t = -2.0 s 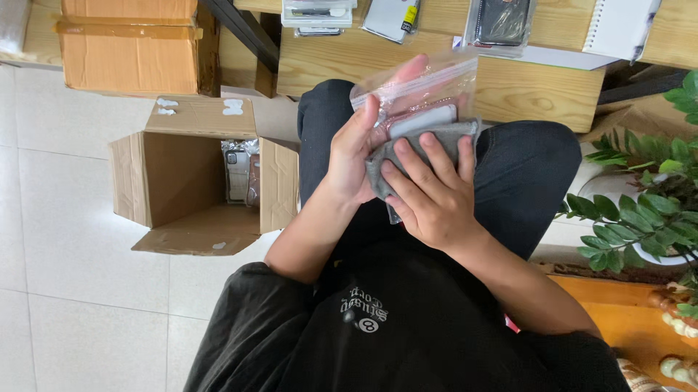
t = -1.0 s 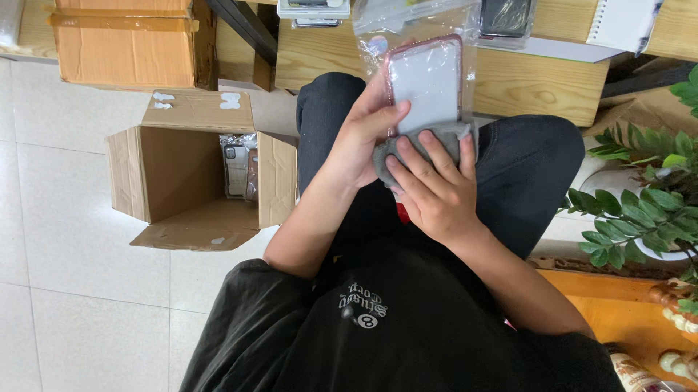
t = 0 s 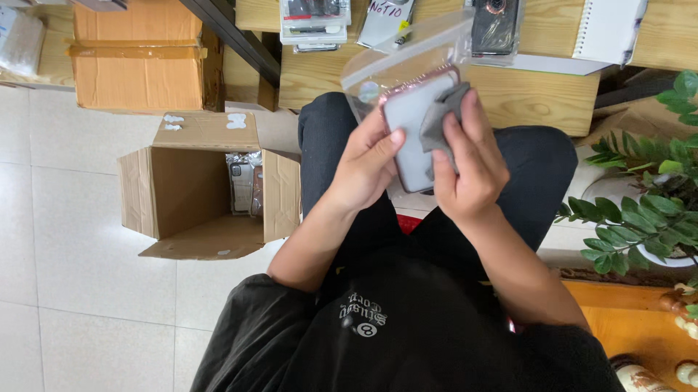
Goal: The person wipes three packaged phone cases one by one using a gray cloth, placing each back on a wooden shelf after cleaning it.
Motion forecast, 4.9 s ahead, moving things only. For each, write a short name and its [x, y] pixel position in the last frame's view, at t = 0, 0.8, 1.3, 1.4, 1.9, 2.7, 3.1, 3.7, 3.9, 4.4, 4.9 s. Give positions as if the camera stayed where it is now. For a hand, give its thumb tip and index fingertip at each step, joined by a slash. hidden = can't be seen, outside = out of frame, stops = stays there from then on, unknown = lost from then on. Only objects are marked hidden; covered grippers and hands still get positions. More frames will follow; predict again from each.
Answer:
pink glitter phone case in plastic bag: [417, 125] [373, 97] [410, 116] [408, 110] [375, 118] [408, 138] [409, 126] [431, 102] [489, 46] outside outside
gray cloth: [442, 122] [434, 199] [425, 191] [441, 195] [435, 216] [449, 203] [447, 200] [444, 196] [443, 191] [441, 192] [477, 135]
left hand: [401, 131]/[410, 95] [347, 96]/[345, 61] [408, 120]/[403, 76] [385, 128]/[429, 80] [369, 89]/[440, 95] [376, 140]/[434, 131] [371, 118]/[440, 119] [403, 112]/[404, 90] [466, 53]/[462, 43] [479, 2]/outside [476, 105]/[483, 93]
right hand: [434, 153]/[445, 117] [462, 166]/[437, 156] [420, 180]/[435, 160] [417, 182]/[429, 166] [429, 215]/[439, 191] [435, 164]/[440, 151] [432, 168]/[435, 152] [433, 165]/[439, 149] [431, 164]/[435, 150] [430, 165]/[430, 154] [492, 112]/[501, 97]

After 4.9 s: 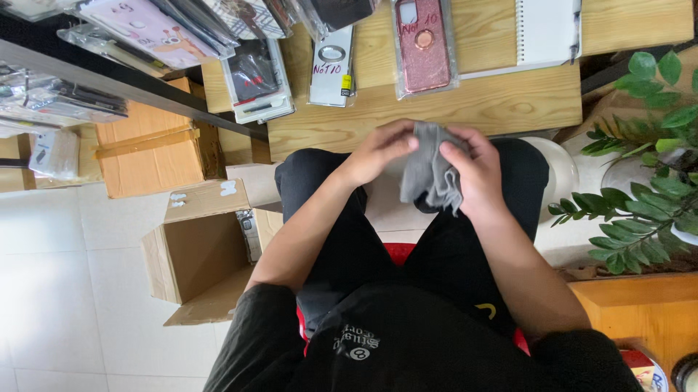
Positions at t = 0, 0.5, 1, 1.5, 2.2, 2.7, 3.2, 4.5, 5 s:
gray cloth: [430, 169] [391, 137] [407, 133] [380, 130] [408, 133] [408, 126] [378, 123] hidden hidden
left hand: [418, 144]/[425, 130] [377, 117]/[376, 119] [373, 119]/[374, 120] [395, 139]/[385, 117] [350, 120]/[342, 102] [327, 110]/[316, 98] [256, 97]/[237, 86] unknown
right hand: [437, 146]/[445, 128] [405, 150]/[415, 120] [451, 116]/[444, 121] [374, 179]/[388, 132] [465, 111]/[462, 108] [515, 97]/[543, 91] [551, 84]/[597, 78] unknown

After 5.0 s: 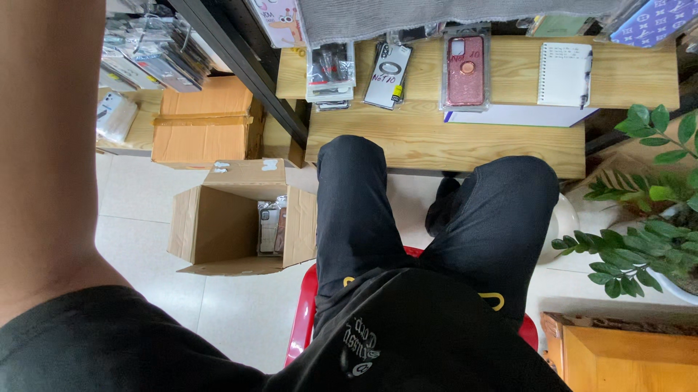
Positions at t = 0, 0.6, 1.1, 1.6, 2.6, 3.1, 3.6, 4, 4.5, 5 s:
gray cloth: hidden [431, 103] [430, 161] [434, 144] [429, 137] [436, 152] [438, 153] [437, 164] [437, 143] [433, 144]

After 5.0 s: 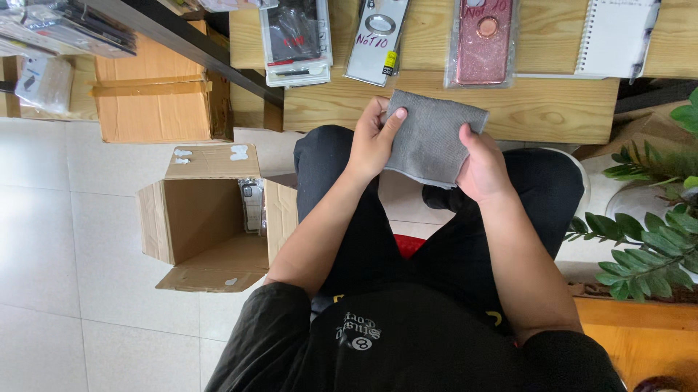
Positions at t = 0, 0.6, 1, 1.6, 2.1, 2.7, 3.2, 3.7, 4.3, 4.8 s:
gray cloth: [431, 137] [454, 130] [448, 150] [441, 182] [438, 159] [408, 204] [454, 223] [408, 163] [425, 167] [395, 219]
clear silver-ringed phone case in plastic package: [376, 38] [391, 48] [428, 81] [400, 126] [407, 236] [409, 151] [386, 150] [386, 259] [391, 197] [366, 157]
left hand: [399, 110]/[396, 113] [387, 86]/[382, 87] [427, 136]/[419, 113] [388, 121]/[408, 91] [404, 163]/[429, 152] [381, 165]/[423, 162] [364, 146]/[377, 111] [350, 186]/[412, 164] [390, 186]/[407, 151] [336, 150]/[350, 120]
right hand: [460, 120]/[444, 124] [480, 108]/[471, 119] [444, 120]/[448, 133] [445, 155]/[443, 165] [402, 218]/[408, 177] [385, 251]/[374, 213] [482, 222]/[473, 195] [383, 218]/[368, 173] [408, 200]/[414, 166] [400, 233]/[385, 209]

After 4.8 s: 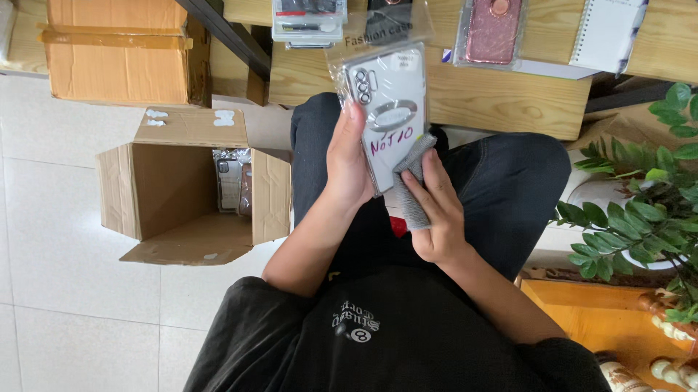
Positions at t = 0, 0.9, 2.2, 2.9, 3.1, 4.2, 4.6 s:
gray cloth: [412, 185] [440, 187] [393, 214] [457, 110] [459, 115] [397, 207] [415, 192]
clear silver-ringed phone case in plastic package: [390, 118] [390, 107] [397, 136] [410, 184] [423, 178] [416, 141] [405, 169]
left hand: [355, 110]/[369, 82] [396, 131]/[403, 114] [343, 118]/[368, 72] [410, 146]/[432, 103] [415, 159]/[447, 112] [406, 127]/[418, 107] [408, 132]/[413, 105]
right hand: [416, 200]/[404, 174] [443, 191]/[460, 153] [395, 280]/[371, 220] [441, 159]/[430, 111] [467, 140]/[463, 90] [405, 255]/[382, 223] [429, 240]/[405, 197]

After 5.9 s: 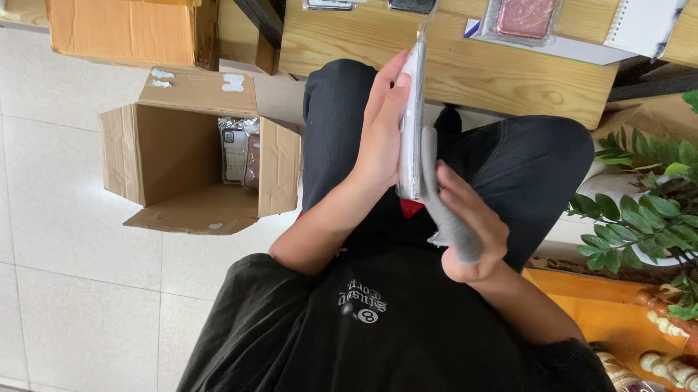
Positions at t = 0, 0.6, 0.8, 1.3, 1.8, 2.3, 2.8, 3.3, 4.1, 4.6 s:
gray cloth: [445, 201] [449, 166] [484, 130] [536, 106] [442, 163] [488, 104] [539, 111] [531, 119] [501, 147] [543, 120]
clear silver-ringed phone case in plastic package: [411, 122] [429, 143] [442, 168] [433, 127] [459, 104] [433, 169] [458, 141] [455, 152] [468, 177] [473, 134]
left hand: [402, 78]/[409, 57] [429, 110]/[425, 69] [451, 129]/[455, 82] [429, 101]/[453, 96] [416, 113]/[462, 118] [437, 130]/[466, 102] [428, 131]/[464, 81] [448, 147]/[469, 101] [462, 182]/[486, 181] [452, 154]/[488, 111]
right hand: [478, 249]/[445, 193] [462, 198]/[440, 156] [486, 152]/[470, 114] [562, 133]/[573, 95] [424, 199]/[400, 166] [460, 152]/[453, 105] [545, 154]/[571, 100] [549, 130]/[550, 86] [507, 161]/[481, 114] [568, 134]/[594, 133]

